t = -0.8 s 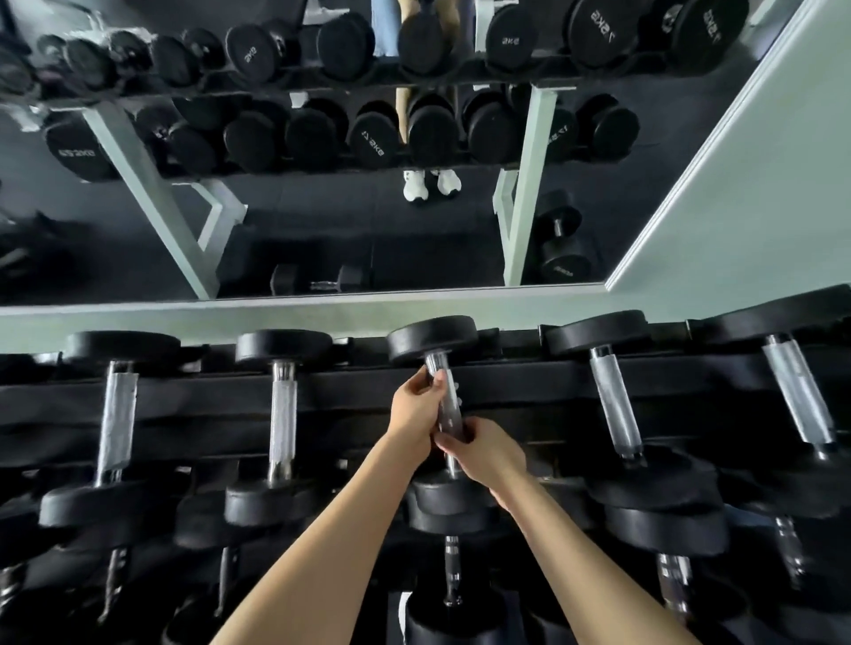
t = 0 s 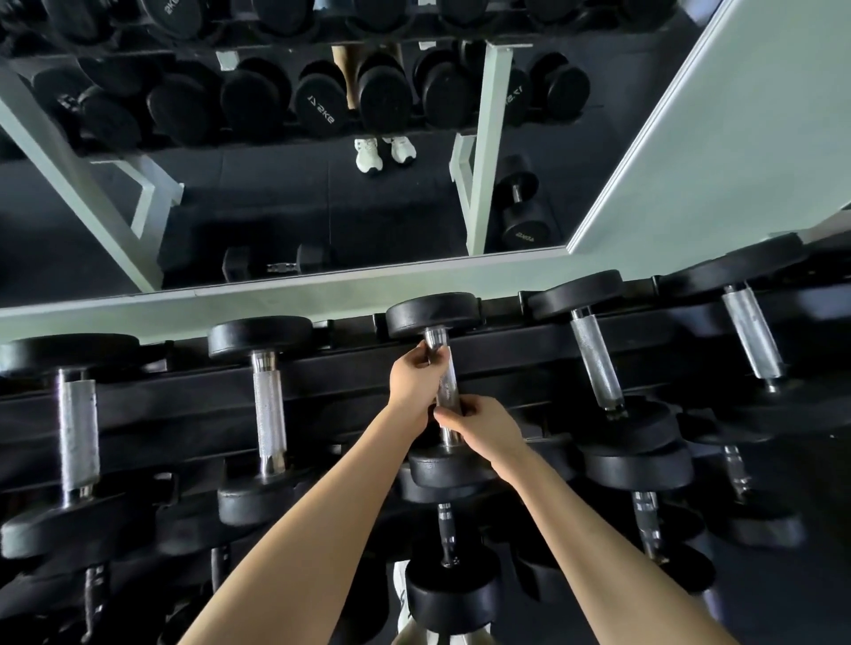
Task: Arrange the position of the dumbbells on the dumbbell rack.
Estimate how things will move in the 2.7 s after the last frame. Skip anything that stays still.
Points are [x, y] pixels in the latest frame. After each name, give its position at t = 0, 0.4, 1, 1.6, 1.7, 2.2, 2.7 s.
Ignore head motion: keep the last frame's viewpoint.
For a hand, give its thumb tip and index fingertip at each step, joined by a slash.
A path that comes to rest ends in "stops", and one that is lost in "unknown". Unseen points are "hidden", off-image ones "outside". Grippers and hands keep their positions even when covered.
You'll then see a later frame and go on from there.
left hand: [447, 348]/[452, 354] [473, 346]/[473, 347] [592, 320]/[604, 324] [599, 313]/[588, 317] [597, 312]/[586, 322] [740, 313]/[714, 324] [741, 297]/[723, 302]
right hand: [434, 406]/[436, 415] [605, 384]/[612, 377] [600, 372]/[593, 392] [600, 367]/[590, 385] [597, 365]/[588, 377] [751, 354]/[754, 363] [740, 358]/[734, 369]

